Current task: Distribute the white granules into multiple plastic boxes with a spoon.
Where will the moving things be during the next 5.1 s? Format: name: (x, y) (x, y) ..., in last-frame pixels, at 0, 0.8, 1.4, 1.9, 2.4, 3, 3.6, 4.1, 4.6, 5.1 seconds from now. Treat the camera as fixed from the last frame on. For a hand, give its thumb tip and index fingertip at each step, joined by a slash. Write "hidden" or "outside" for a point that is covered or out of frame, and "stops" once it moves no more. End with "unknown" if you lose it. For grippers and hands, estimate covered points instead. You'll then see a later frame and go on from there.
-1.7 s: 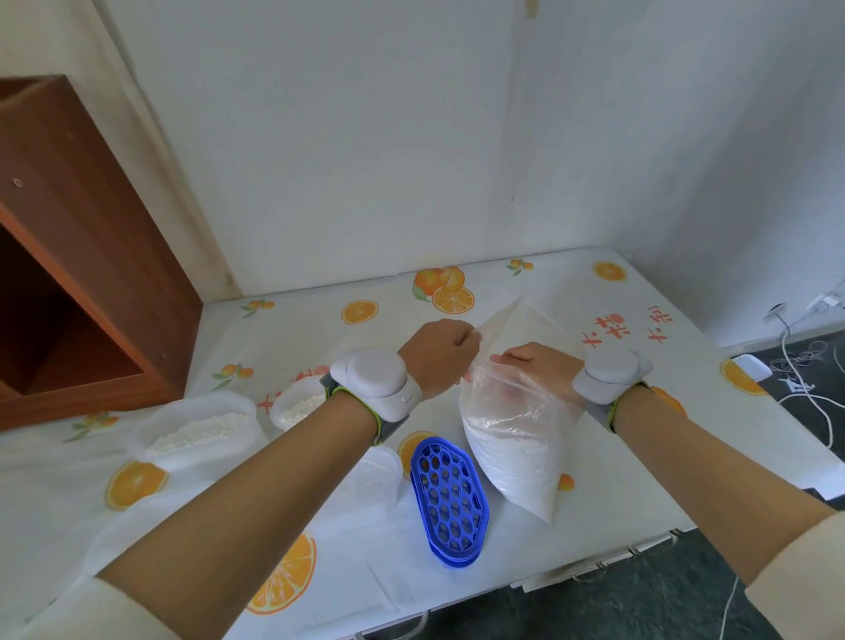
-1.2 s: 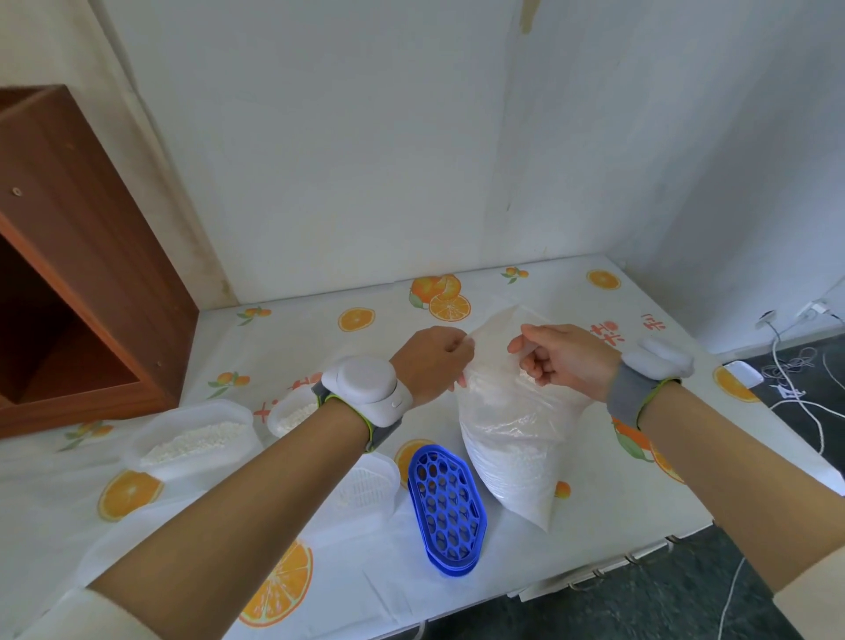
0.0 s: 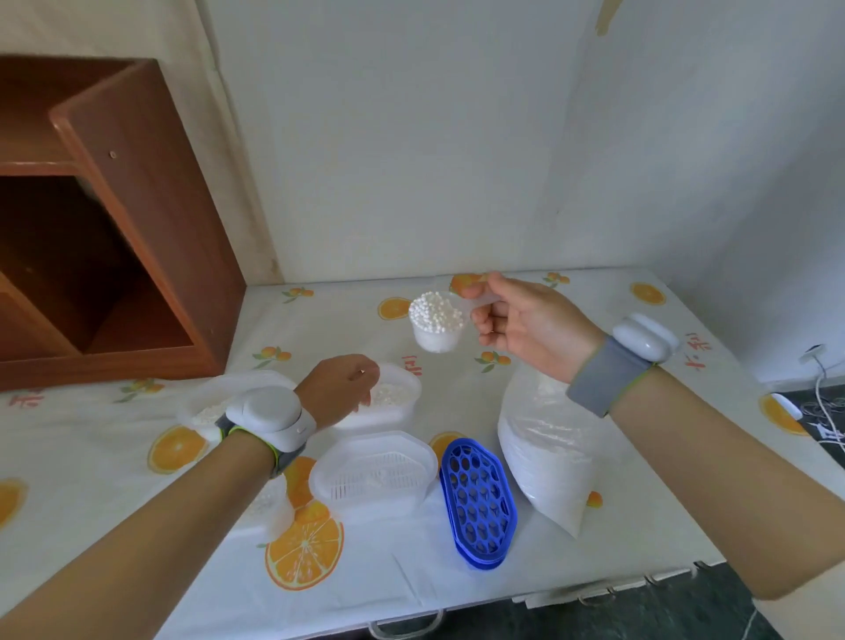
clear plastic bag of white granules: (554, 435) (554, 435) (554, 435) (554, 435) (554, 435) (583, 423) (581, 426) (584, 425) (594, 437) (564, 406)
translucent plastic scoop spoon: (440, 321) (346, 471) (379, 451) (425, 388) (561, 348) hidden hidden (552, 370) (572, 334) (453, 339)
left hand: (373, 363)/(381, 379) (327, 448)/(330, 444) (326, 447)/(331, 443) (356, 407)/(365, 414) (541, 316)/(516, 353) (545, 330)/(534, 354) (534, 336)/(530, 356) (533, 332)/(524, 366) (534, 329)/(534, 363) (401, 359)/(412, 369)
right hand: (484, 270)/(464, 293) (368, 443)/(355, 450) (414, 452)/(392, 452) (455, 360)/(432, 377) (586, 322)/(576, 346) (561, 350)/(547, 357) (548, 363)/(565, 395) (586, 322)/(578, 345) (612, 290)/(601, 313) (500, 291)/(482, 314)

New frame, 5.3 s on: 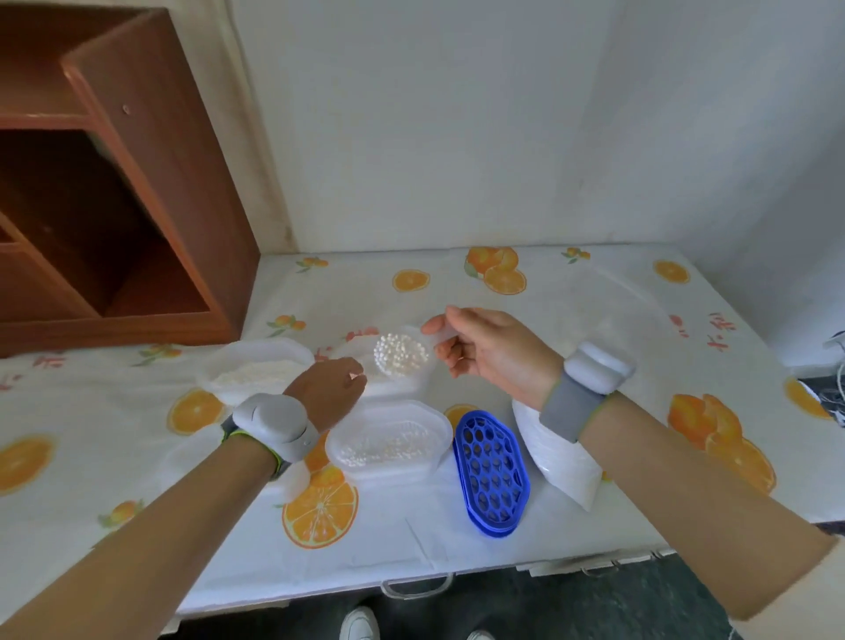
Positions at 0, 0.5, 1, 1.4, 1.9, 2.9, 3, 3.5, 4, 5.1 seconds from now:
clear plastic bag of white granules: (574, 429) (574, 429) (574, 429) (574, 429) (574, 429) (612, 393) (611, 393) (618, 394) (637, 396) (553, 385)
translucent plastic scoop spoon: (403, 354) (361, 439) (385, 426) (392, 422) (546, 287) hidden hidden (566, 360) (593, 326) (425, 333)
left hand: (360, 366)/(361, 370) (346, 411)/(342, 417) (345, 412)/(342, 419) (345, 403)/(346, 405) (424, 335)/(428, 345) (560, 307)/(561, 323) (556, 310)/(557, 324) (550, 308)/(548, 322) (552, 308)/(552, 327) (365, 360)/(370, 353)
right hand: (444, 307)/(422, 330) (382, 413)/(368, 420) (413, 428)/(396, 427) (423, 424)/(401, 423) (586, 234)/(562, 266) (581, 337)/(601, 371) (576, 341)/(602, 374) (593, 317)/(582, 339) (632, 281)/(620, 304) (465, 285)/(443, 309)

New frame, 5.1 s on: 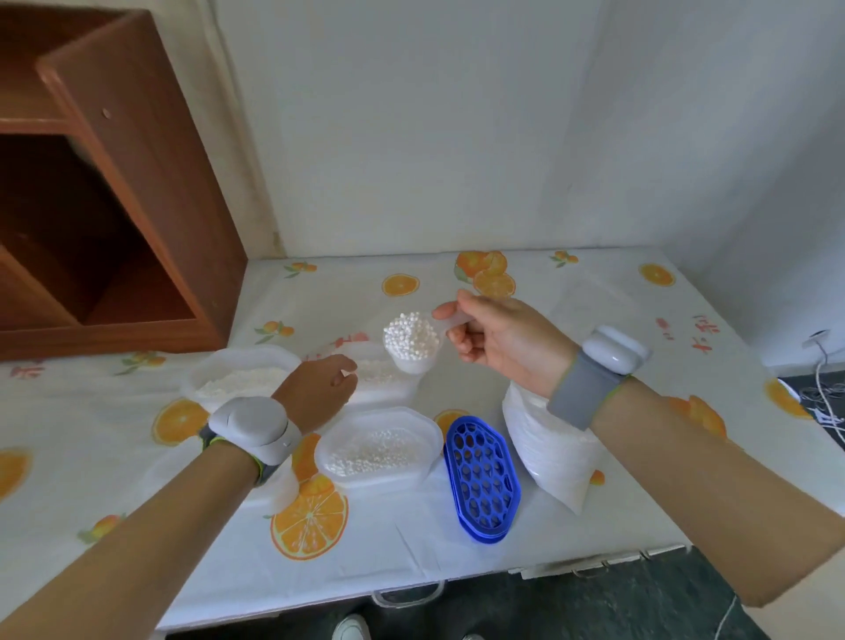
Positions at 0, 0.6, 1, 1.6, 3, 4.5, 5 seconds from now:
clear plastic bag of white granules: (561, 429) (561, 429) (561, 429) (561, 429) (610, 380) (606, 397) (570, 391)
translucent plastic scoop spoon: (415, 340) (355, 440) (358, 447) (384, 435) hidden (574, 334) (577, 307)
left hand: (354, 367)/(359, 360) (330, 420)/(335, 419) (331, 420)/(337, 419) (327, 416)/(335, 416) (552, 306)/(541, 335) (544, 305)/(529, 339) (532, 299)/(526, 332)
right hand: (454, 292)/(432, 317) (379, 404)/(365, 422) (388, 426)/(374, 430) (410, 436)/(391, 438) (607, 336)/(595, 335) (614, 287)/(598, 314) (626, 260)/(612, 282)

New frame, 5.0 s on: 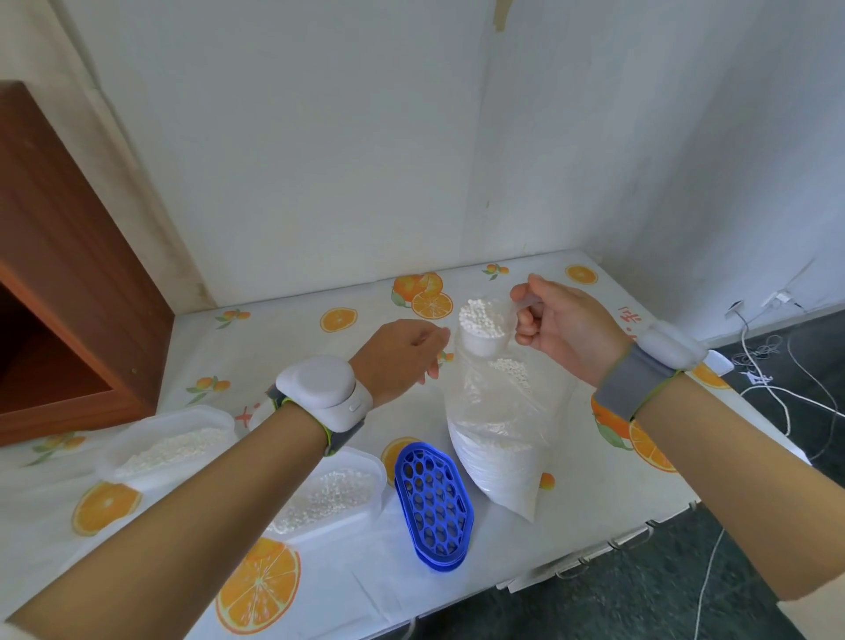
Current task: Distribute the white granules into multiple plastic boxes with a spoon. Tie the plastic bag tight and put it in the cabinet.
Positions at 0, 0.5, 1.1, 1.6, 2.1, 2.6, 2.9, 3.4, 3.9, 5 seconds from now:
clear plastic bag of white granules: (503, 425) (503, 425) (503, 425) (503, 425) (503, 425) (503, 425) (503, 425) (503, 425) (513, 398) (500, 365)
translucent plastic scoop spoon: (486, 325) (361, 366) (297, 487) (302, 483) (325, 472) (412, 322) hidden hidden hidden hidden
left hand: (443, 323)/(444, 355) (322, 381)/(325, 407) (275, 470)/(281, 464) (274, 473)/(281, 474) (276, 465)/(282, 462) (318, 394)/(329, 394) (400, 332)/(410, 332) (468, 300)/(498, 259) (486, 300)/(470, 311) (423, 322)/(413, 331)
right hand: (523, 275)/(510, 298) (403, 313)/(379, 338) (321, 445)/(308, 466) (336, 472)/(317, 478) (355, 471)/(332, 476) (446, 277)/(434, 303) (511, 303)/(496, 316) (528, 316)/(524, 320) (524, 438)/(536, 421) (532, 283)/(518, 270)

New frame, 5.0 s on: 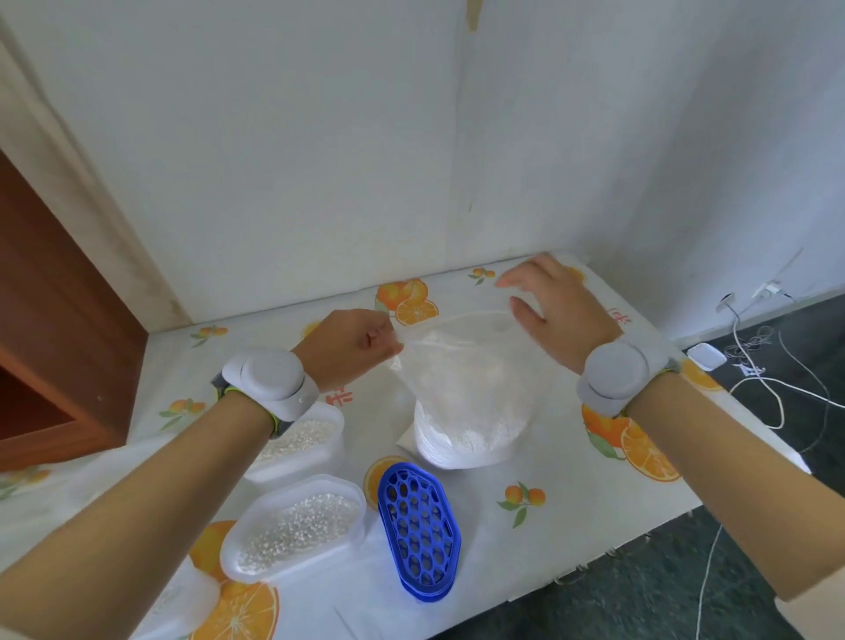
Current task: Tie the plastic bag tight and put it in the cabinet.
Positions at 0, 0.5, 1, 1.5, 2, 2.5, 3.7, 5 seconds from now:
clear plastic bag of white granules: (473, 393) (459, 402) (459, 401) (456, 397) (458, 395) (458, 394) (465, 393) (474, 393)
left hand: (397, 341)/(386, 351) (394, 350)/(384, 359) (398, 354)/(389, 352) (399, 353)/(388, 357) (410, 348)/(403, 349) (409, 345)/(402, 352) (430, 337)/(428, 348) (457, 345)/(449, 352)
right hand: (510, 297)/(496, 282) (399, 344)/(407, 341) (404, 350)/(405, 337) (411, 352)/(428, 355) (427, 344)/(441, 347) (424, 343)/(435, 349) (447, 339)/(457, 341) (466, 340)/(482, 344)

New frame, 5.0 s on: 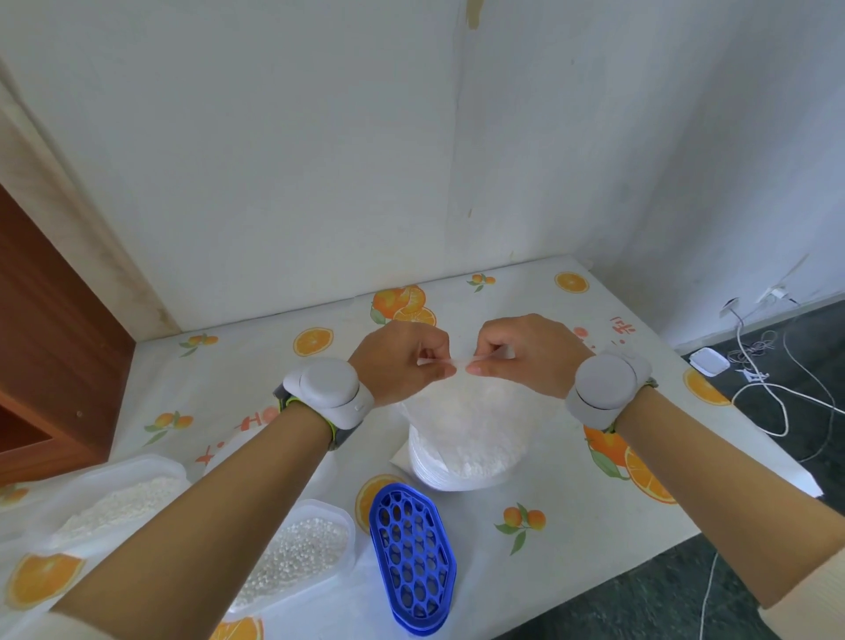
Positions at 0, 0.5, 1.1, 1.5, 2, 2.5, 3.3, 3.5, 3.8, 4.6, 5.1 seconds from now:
clear plastic bag of white granules: (471, 424) (480, 415) (489, 419) (488, 419) (484, 417) (485, 418) (484, 419) (480, 419) (480, 419) (473, 421) (473, 424)
left hand: (454, 365)/(445, 375) (489, 358)/(489, 334) (497, 347)/(491, 352) (495, 346)/(489, 351) (491, 345)/(487, 349) (500, 348)/(491, 350) (488, 350)/(480, 353) (485, 350)/(480, 354) (485, 351)/(480, 356) (456, 364)/(445, 369) (445, 366)/(440, 369)
right hand: (464, 360)/(481, 365) (548, 343)/(546, 329) (572, 357)/(589, 362) (567, 353)/(579, 360) (547, 350)/(553, 354) (529, 352)/(530, 351) (498, 353)/(504, 354) (492, 350)/(493, 353) (486, 350)/(484, 351) (465, 350)/(466, 350) (443, 372)/(441, 352)

